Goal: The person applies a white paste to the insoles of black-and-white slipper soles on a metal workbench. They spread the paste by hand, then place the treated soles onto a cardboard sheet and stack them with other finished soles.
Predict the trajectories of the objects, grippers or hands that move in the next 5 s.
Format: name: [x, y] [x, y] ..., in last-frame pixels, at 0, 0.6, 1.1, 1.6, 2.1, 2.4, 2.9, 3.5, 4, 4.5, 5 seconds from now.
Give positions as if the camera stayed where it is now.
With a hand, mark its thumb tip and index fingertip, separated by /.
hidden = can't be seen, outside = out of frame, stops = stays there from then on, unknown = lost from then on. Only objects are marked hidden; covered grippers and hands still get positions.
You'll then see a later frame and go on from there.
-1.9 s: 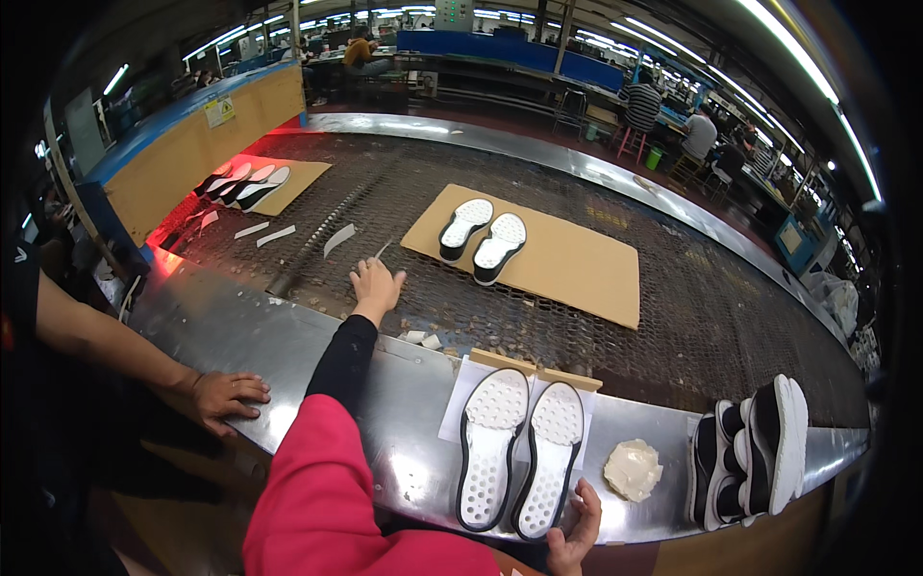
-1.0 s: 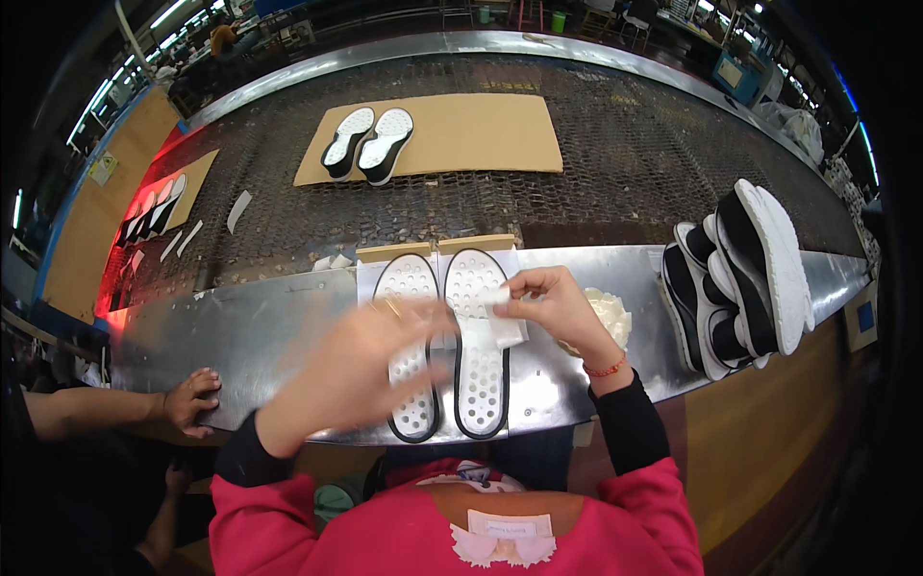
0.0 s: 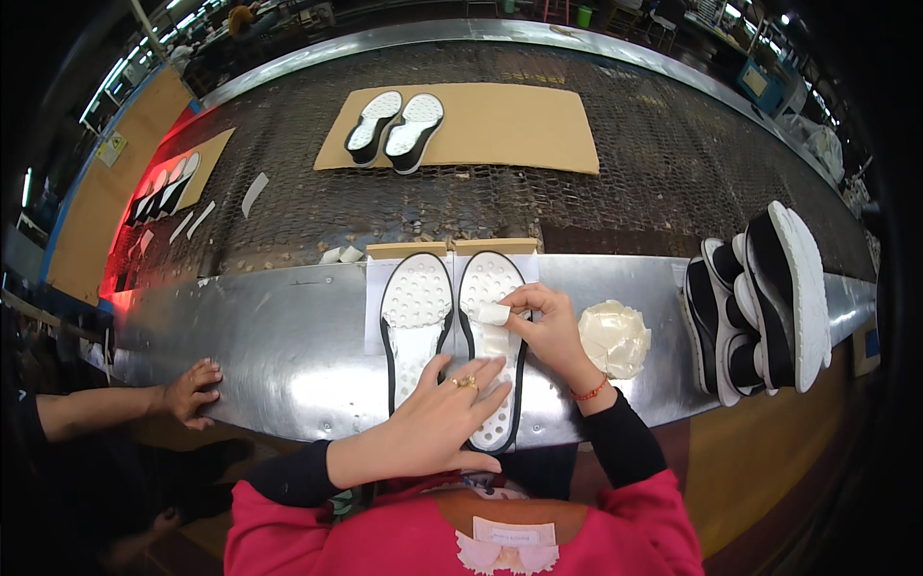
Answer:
translucent white tape strip: [490, 331] [489, 314] [485, 317] [452, 321] stops
translucent white tape strip: [254, 193] [254, 193] [254, 193] [254, 193] [254, 193] [254, 193] [254, 193] [322, 288] [382, 333] [373, 319] [361, 320]
left hand: [496, 461]/[505, 387] [504, 453]/[514, 360] [498, 459]/[516, 374] [494, 478]/[516, 375] [486, 456]/[501, 412] [488, 459]/[504, 411] [307, 208]/[282, 197] [295, 290]/[305, 277] [309, 379]/[321, 340] [366, 463]/[380, 417] [377, 446]/[383, 367]
right hand: [503, 317]/[500, 308] [502, 281]/[508, 270] [490, 278]/[521, 244] [519, 298]/[516, 249] [492, 344]/[472, 305] [497, 375]/[478, 346] [521, 415]/[526, 395] [456, 341]/[457, 318] [391, 329]/[399, 321] [384, 321]/[391, 313] [378, 325]/[387, 317]

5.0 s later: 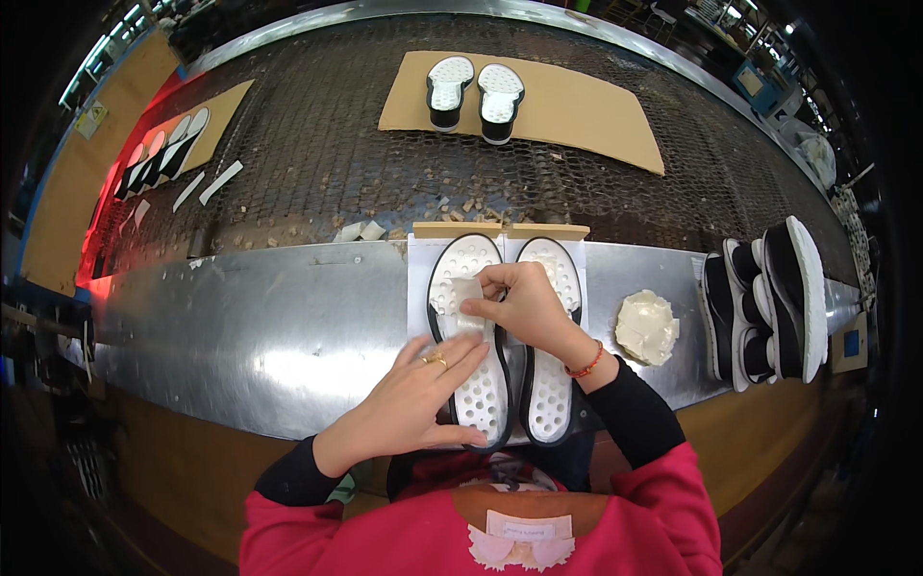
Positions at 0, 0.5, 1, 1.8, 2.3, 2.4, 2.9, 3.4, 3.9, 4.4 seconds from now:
black-and-white slipper sole: [469, 340] [469, 340] [469, 340] [469, 340] [469, 340] [469, 340] [469, 340] [479, 344] [604, 367] [704, 376]
black-and-white slipper sole: [549, 357] [549, 357] [549, 357] [549, 357] [549, 357] [549, 357] [549, 357] [565, 354] [681, 427] [714, 413]
translucent white tape strip: [467, 305] [466, 299] [466, 303] [463, 323] [463, 323] [463, 323] [463, 323] [487, 327] [622, 358] hidden
left hand: [484, 435]/[483, 353] [483, 445]/[481, 353] [486, 453]/[482, 359] [452, 324]/[466, 277] [441, 357]/[465, 310] [442, 360]/[465, 317] [425, 387]/[445, 337] [473, 415]/[433, 344] [582, 404]/[574, 345] [674, 457]/[677, 349]
right hand: [464, 307]/[471, 298] [467, 267]/[477, 258] [463, 264]/[494, 237] [462, 467]/[440, 415] [464, 464]/[437, 418] [465, 463]/[439, 417] [459, 463]/[434, 414] [505, 431]/[532, 389] [722, 368]/[739, 348] [775, 360]/[780, 330]

